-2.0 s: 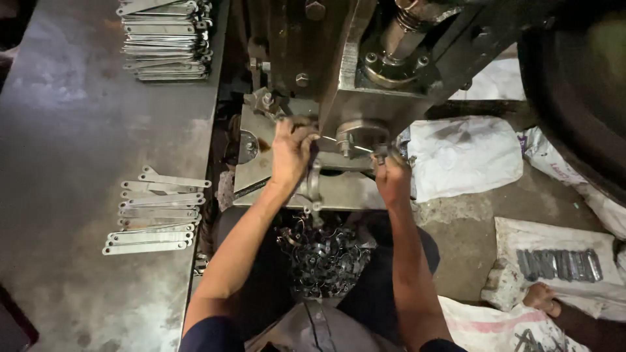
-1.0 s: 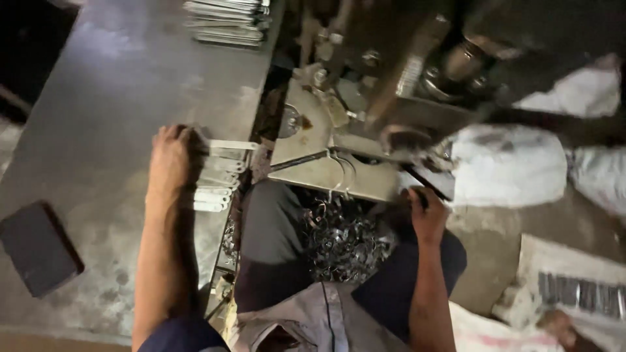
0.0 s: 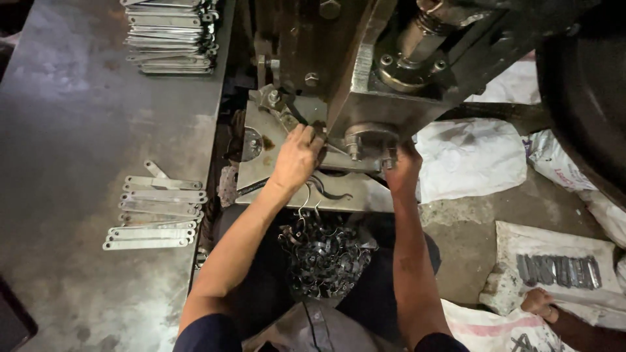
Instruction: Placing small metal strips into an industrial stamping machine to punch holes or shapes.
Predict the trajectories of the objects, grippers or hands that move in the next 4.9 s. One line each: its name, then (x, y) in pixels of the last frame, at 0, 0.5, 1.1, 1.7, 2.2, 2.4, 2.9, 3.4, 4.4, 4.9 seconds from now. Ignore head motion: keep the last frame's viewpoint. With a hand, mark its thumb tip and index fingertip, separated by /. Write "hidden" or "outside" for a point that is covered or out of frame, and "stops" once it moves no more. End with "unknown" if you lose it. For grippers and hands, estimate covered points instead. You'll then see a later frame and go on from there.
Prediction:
flat metal strip with end holes: (163, 183) (163, 183) (163, 183) (169, 192) (272, 166) (326, 156) (350, 144) hidden hidden (318, 200)
flat metal strip with end holes: hidden hidden hidden hidden hidden (168, 194) (168, 194) (166, 211) (162, 193) (347, 149)
left hand: (314, 151)/(320, 139) (316, 141)/(325, 134) (298, 152)/(309, 133) (125, 180)/(130, 179) (256, 165)/(257, 148) (306, 141)/(303, 136) (320, 145)/(318, 136) (155, 212)/(147, 196) (135, 188)/(137, 163) (317, 139)/(319, 132)
right hand: (384, 147)/(389, 139) (386, 157)/(392, 143) (388, 149)/(395, 133) (389, 195)/(392, 192) (345, 173)/(358, 154) (349, 165)/(345, 154) (384, 143)/(384, 145) (393, 200)/(393, 194) (336, 157)/(347, 157) (373, 160)/(365, 165)

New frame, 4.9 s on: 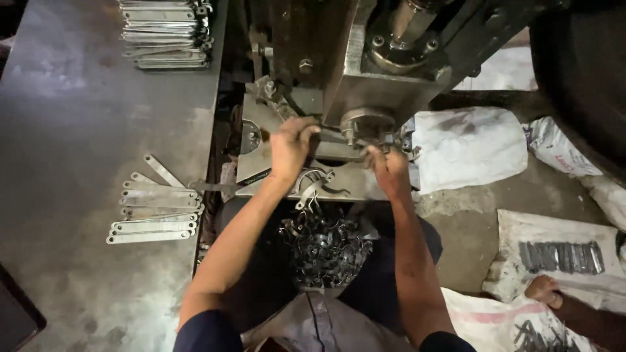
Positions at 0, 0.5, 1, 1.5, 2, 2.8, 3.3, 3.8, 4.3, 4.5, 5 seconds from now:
flat metal strip with end holes: (215, 187) (215, 187) (208, 193) (210, 189) (317, 163) hidden hidden hidden hidden hidden hidden
flat metal strip with end holes: hidden hidden hidden hidden (167, 191) (156, 211) (149, 224) (175, 199) (326, 158) (334, 136) (334, 134)
left hand: (312, 128)/(313, 121) (307, 130)/(305, 122) (193, 200)/(195, 184) (205, 178)/(207, 169) (300, 159)/(299, 152) (318, 137)/(317, 126) (133, 218)/(135, 209) (136, 205)/(141, 194) (302, 135)/(301, 129) (310, 122)/(311, 117) (304, 139)/(306, 126)
right hand: (370, 149)/(362, 154) (372, 139)/(388, 126) (397, 185)/(395, 180) (377, 194)/(379, 187) (335, 163)/(349, 140) (401, 137)/(402, 126) (383, 195)/(384, 191) (379, 197)/(380, 192) (343, 152)/(351, 144) (359, 156)/(351, 151) (389, 139)/(398, 127)

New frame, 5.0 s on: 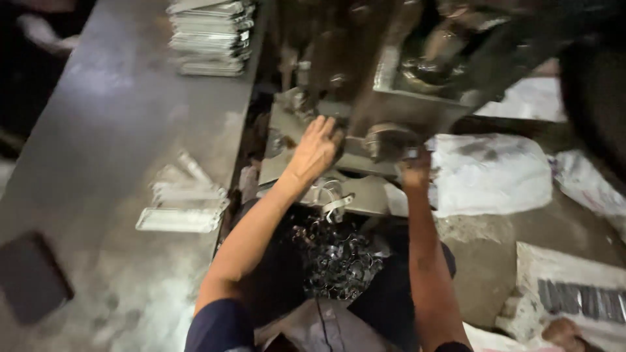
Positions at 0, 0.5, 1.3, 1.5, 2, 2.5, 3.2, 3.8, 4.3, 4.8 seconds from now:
flat metal strip with end holes: (193, 180) (196, 186) (306, 182) (351, 154) (370, 143) hidden hidden hidden hidden hidden
flat metal strip with end holes: hidden hidden (203, 183) (203, 183) (203, 183) (204, 187) (236, 160) (375, 150) hidden hidden
left hand: (330, 144)/(333, 132) (174, 183)/(176, 176) (295, 157)/(295, 148) (334, 139)/(333, 135) (346, 140)/(345, 130) (194, 170)/(194, 158) (214, 160)/(222, 153) (345, 139)/(349, 130) (249, 162)/(256, 151) (181, 170)/(180, 165)
right hand: (412, 155)/(422, 143) (413, 205)/(413, 202) (373, 184)/(378, 170) (366, 160)/(374, 149) (412, 162)/(411, 153) (411, 203)/(413, 197) (380, 182)/(386, 169) (414, 156)/(419, 149) (425, 187)/(424, 186) (406, 194)/(409, 190)

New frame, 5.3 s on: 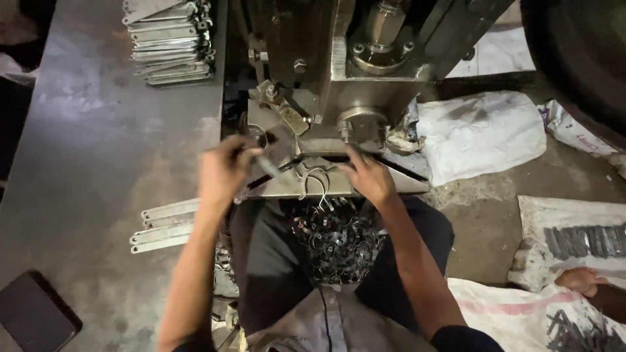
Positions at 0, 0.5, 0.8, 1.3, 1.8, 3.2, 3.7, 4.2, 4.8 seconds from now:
flat metal strip with end holes: (269, 166) (345, 126) hidden hidden hidden hidden hidden hidden hidden
flat metal strip with end holes: hidden (170, 243) (170, 243) (170, 243) (170, 243) (170, 243) (173, 239) (176, 227) (341, 134)
left hand: (255, 150)/(254, 143) (311, 127)/(316, 118) (316, 129)/(317, 119) (149, 215)/(155, 206) (143, 220)/(144, 209) (232, 186)/(234, 170) (137, 257)/(139, 234) (147, 255)/(138, 246) (312, 123)/(313, 120)
right hand: (342, 165)/(347, 147) (389, 140)/(385, 137) (391, 127)/(390, 119) (394, 181)/(396, 176) (382, 174)/(385, 169) (405, 160)/(411, 154) (395, 181)/(400, 174) (385, 174)/(388, 169) (377, 145)/(368, 139)

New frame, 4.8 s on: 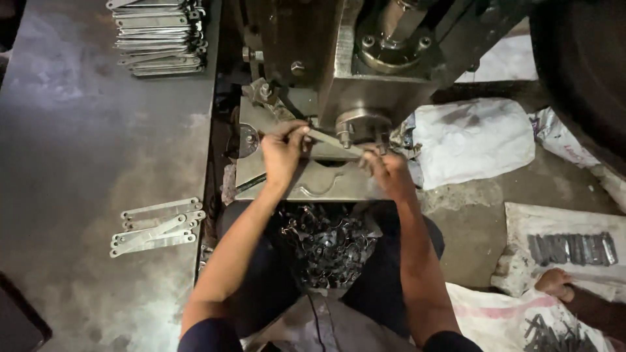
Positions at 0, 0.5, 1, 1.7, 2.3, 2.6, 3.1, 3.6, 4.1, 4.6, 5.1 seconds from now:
flat metal strip with end holes: (149, 236) (149, 236) (162, 247) (241, 203) (345, 139) hidden hidden hidden hidden hidden hidden
flat metal strip with end holes: hidden hidden hidden (152, 262) (152, 262) (152, 262) (148, 262) (261, 208) (334, 146) hidden hidden
flat metal strip with end holes: hidden hidden hidden hidden hidden hidden hidden (151, 247) (151, 247) (151, 247) (177, 228)
left hand: (306, 132)/(306, 128) (315, 133)/(309, 127) (149, 248)/(149, 234) (230, 197)/(230, 176) (318, 142)/(314, 131) (294, 176)/(302, 155) (135, 268)/(128, 253) (248, 184)/(248, 165) (308, 144)/(307, 133) (193, 231)/(191, 211) (135, 251)/(131, 234)
right hand: (371, 155)/(362, 148) (385, 139)/(398, 131) (399, 189)/(399, 185) (336, 163)/(352, 144) (380, 142)/(391, 130) (404, 150)/(411, 139) (377, 193)/(379, 188) (333, 163)/(348, 147) (374, 145)/(380, 137) (387, 191)/(387, 188) (364, 197)/(365, 190)

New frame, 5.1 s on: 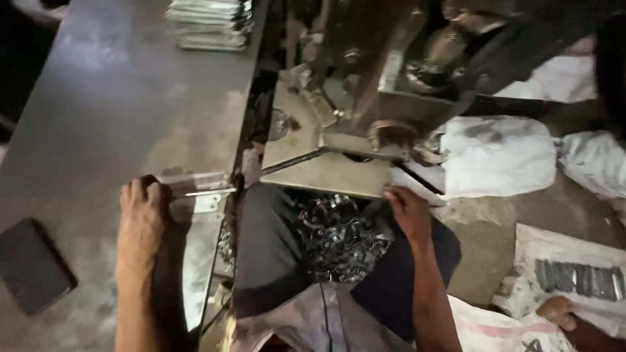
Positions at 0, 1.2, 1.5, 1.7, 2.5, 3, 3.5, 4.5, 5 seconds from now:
flat metal strip with end holes: hidden (181, 212) (181, 212) (187, 217) (366, 157) (384, 142) hidden hidden hidden
flat metal strip with end holes: (193, 179) (193, 179) (193, 179) (193, 179) (193, 179) (193, 179) (204, 182) (372, 145) (384, 131)
left hand: (163, 204)/(162, 187) (323, 149)/(333, 129) (184, 202)/(181, 184) (173, 200)/(168, 187) (339, 136)/(338, 128) (354, 133)/(356, 119) (196, 179)/(198, 171) (352, 129)/(352, 122) (353, 134)/(362, 119)
right hand: (386, 196)/(388, 190) (428, 148)/(433, 142) (405, 197)/(409, 192) (402, 199)/(406, 195) (377, 156)/(392, 146) (426, 144)/(425, 138) (418, 198)/(418, 195) (392, 167)/(386, 159) (447, 148)/(451, 141)

